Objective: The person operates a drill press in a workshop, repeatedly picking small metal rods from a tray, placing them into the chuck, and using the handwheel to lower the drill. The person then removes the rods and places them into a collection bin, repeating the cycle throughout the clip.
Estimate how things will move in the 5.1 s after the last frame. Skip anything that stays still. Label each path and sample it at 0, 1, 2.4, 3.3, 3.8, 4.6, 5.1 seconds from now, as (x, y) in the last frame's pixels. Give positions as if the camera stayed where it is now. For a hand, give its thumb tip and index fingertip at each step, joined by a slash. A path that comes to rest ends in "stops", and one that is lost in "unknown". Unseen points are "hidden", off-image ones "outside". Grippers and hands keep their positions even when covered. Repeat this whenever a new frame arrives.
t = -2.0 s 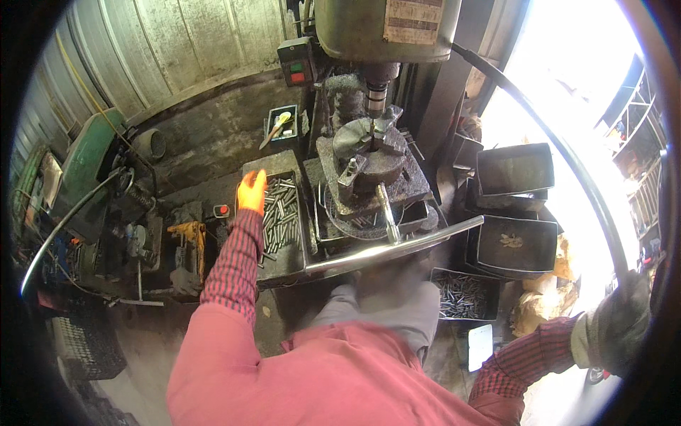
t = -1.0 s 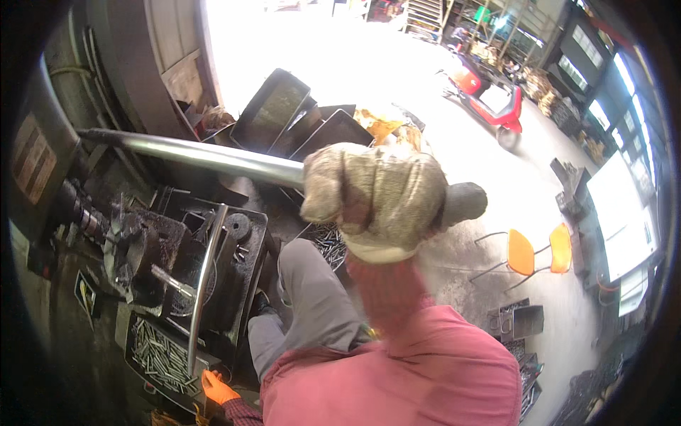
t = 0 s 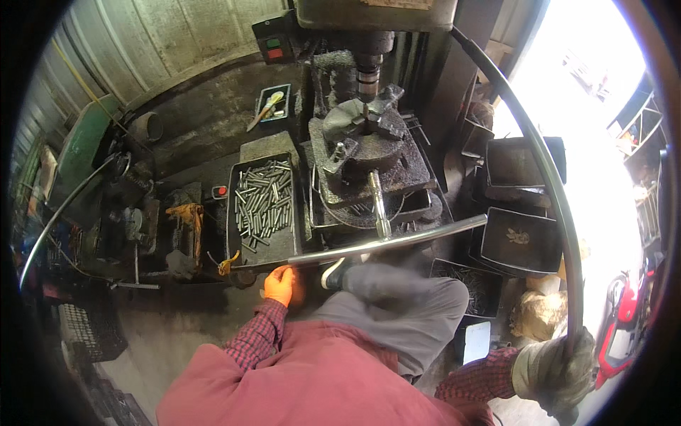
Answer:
long steel drill feed lever: (548, 170) (542, 179) (578, 284) hidden hidden (613, 144) (601, 140)
left hand: (290, 270)/(290, 267) (295, 271)/(296, 266) (293, 262)/(294, 265) (301, 273)/(302, 269) (287, 260)/(288, 255) (289, 198)/(291, 186) (330, 260)/(335, 239)
right hand: (594, 350)/(579, 374) (562, 400)/(544, 391) (573, 314)/(547, 299) unknown

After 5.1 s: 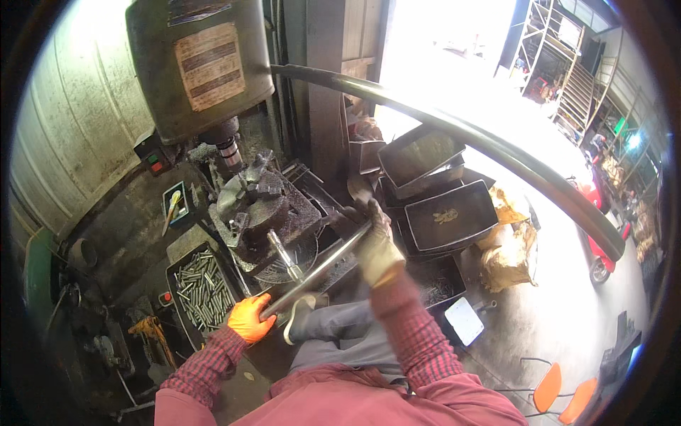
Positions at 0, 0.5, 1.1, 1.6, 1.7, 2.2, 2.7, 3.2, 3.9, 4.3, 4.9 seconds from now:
T-handle steel chuck key: (305, 281) (305, 280) (298, 285) (288, 274) (302, 280) (304, 284) (313, 283) stops
small metal rod: hidden hidden (212, 208) (242, 179) (241, 180) (243, 181) (211, 192) (236, 179) (241, 181) stops
left hand: (274, 318)/(271, 300) (276, 313)/(279, 304) (230, 218)/(226, 210) (254, 185)/(248, 186) (254, 185)/(249, 187) (251, 188)/(250, 187) (214, 188)/(211, 192) (239, 176)/(240, 173) (248, 185)/(247, 187) stops
right hand: (377, 203)/(360, 199) (364, 194)/(351, 203) (364, 190)/(339, 199) (258, 310)/(249, 298) (246, 324)/(238, 308) (296, 327)/(287, 296) (361, 320)/(363, 294) (372, 323)/(374, 299) (346, 333)/(341, 308) (318, 273)/(312, 259) (333, 277)/(323, 254)

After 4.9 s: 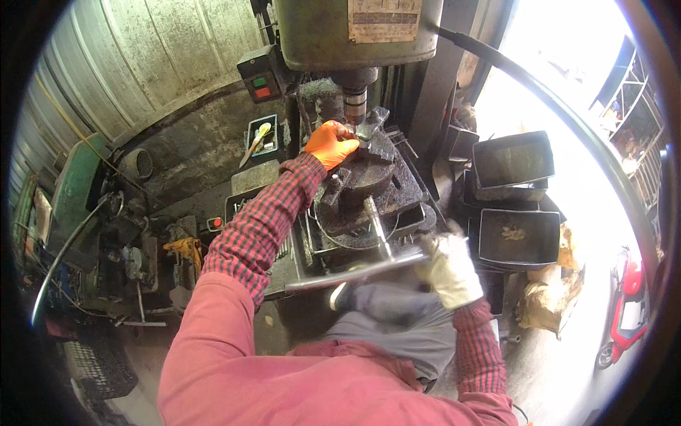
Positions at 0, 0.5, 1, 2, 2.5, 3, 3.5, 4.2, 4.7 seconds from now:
long steel drill feed lever: (583, 128) (583, 128) (583, 128) (583, 128) (583, 128) (583, 128) (583, 128) (576, 161) (562, 186)
small wooden-handled brush: (254, 144) (254, 144) (254, 144) (259, 143) (253, 165) (313, 132) (256, 135) (254, 141) (254, 141)
left hand: (355, 144)/(350, 140) (359, 143)/(352, 138) (362, 144)/(354, 138) (250, 140)/(246, 143) (239, 162)/(238, 163) (297, 134)/(299, 134) (247, 139)/(244, 140) (280, 247)/(275, 240) (309, 286)/(306, 282)
right hand: (415, 266)/(415, 239) (371, 280)/(387, 238) (457, 217)/(457, 214) (467, 216)/(467, 214) (467, 216)/(466, 216) (467, 218)/(465, 216) (466, 215)/(467, 212) (641, 263)/(641, 266) (624, 296)/(607, 319)

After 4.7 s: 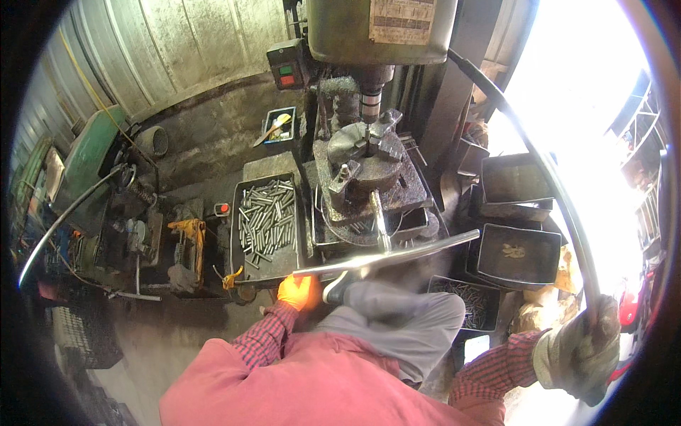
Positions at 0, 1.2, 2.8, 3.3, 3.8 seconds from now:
long steel drill feed lever: (553, 181) (537, 188) (533, 198) (551, 198) (577, 210)
right hand: (617, 304)/(599, 328) (587, 319)/(566, 343) (579, 371)/(557, 368) (602, 321)/(576, 338) (585, 360)/(568, 369)

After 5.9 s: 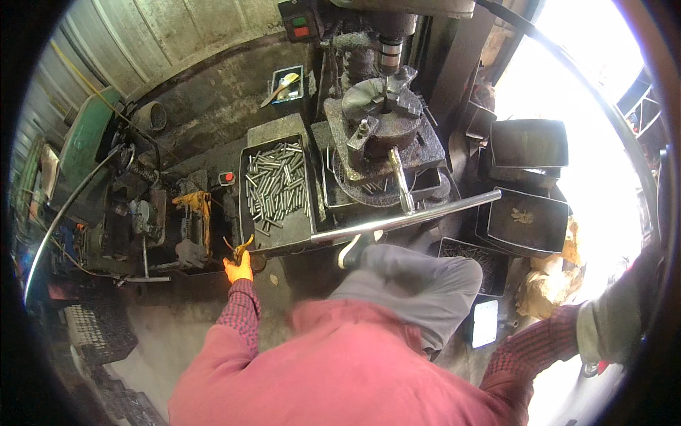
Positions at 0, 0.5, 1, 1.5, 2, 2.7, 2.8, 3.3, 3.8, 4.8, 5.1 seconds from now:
T-handle steel chuck key: (410, 218) (414, 216) (411, 223) (414, 223) (408, 215) (404, 221) (406, 219) (413, 213) (388, 199) (405, 216) (408, 222)
small metal rod: hidden hidden hidden hidden (270, 196) (272, 149) (283, 143) (327, 110) (371, 88) (380, 90) (385, 89)
left hand: (247, 253)/(223, 258) (277, 255)/(275, 258) (284, 188)/(281, 182) (285, 188)/(279, 187) (274, 192)/(272, 197) (261, 144)/(265, 141) (269, 138)/(273, 135) (313, 104)/(316, 100) (368, 83)/(369, 80) (386, 98)/(373, 91) (388, 97)/(380, 94)

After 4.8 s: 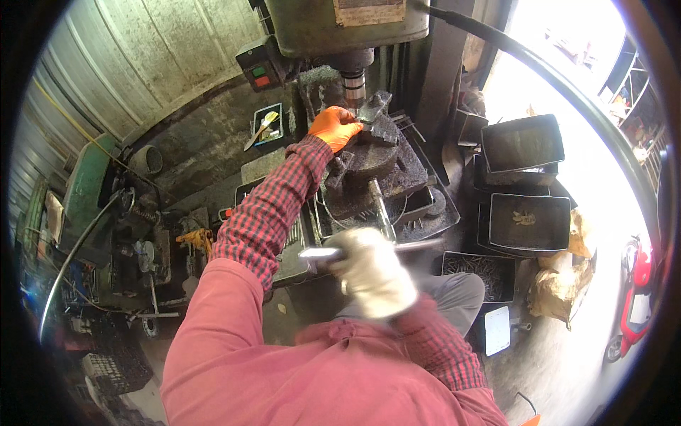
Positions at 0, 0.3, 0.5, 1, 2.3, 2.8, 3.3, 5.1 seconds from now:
long steel drill feed lever: (585, 104) (585, 104) (585, 104) (585, 104) hidden hidden hidden (541, 156)
small wooden-handled brush: (261, 130) (261, 130) (261, 130) (261, 130) (301, 135) (269, 124) (257, 125) (262, 128)
left hand: (363, 127)/(350, 122) (364, 126)/(357, 123) (364, 127)/(355, 122) (363, 126)/(355, 121) (276, 152)/(278, 146) (254, 137)/(256, 135) (245, 137)/(242, 138) (285, 237)/(285, 234)
right hand: (338, 266)/(340, 260) (367, 283)/(374, 275) (341, 299)/(345, 282) (366, 252)/(366, 250) unknown

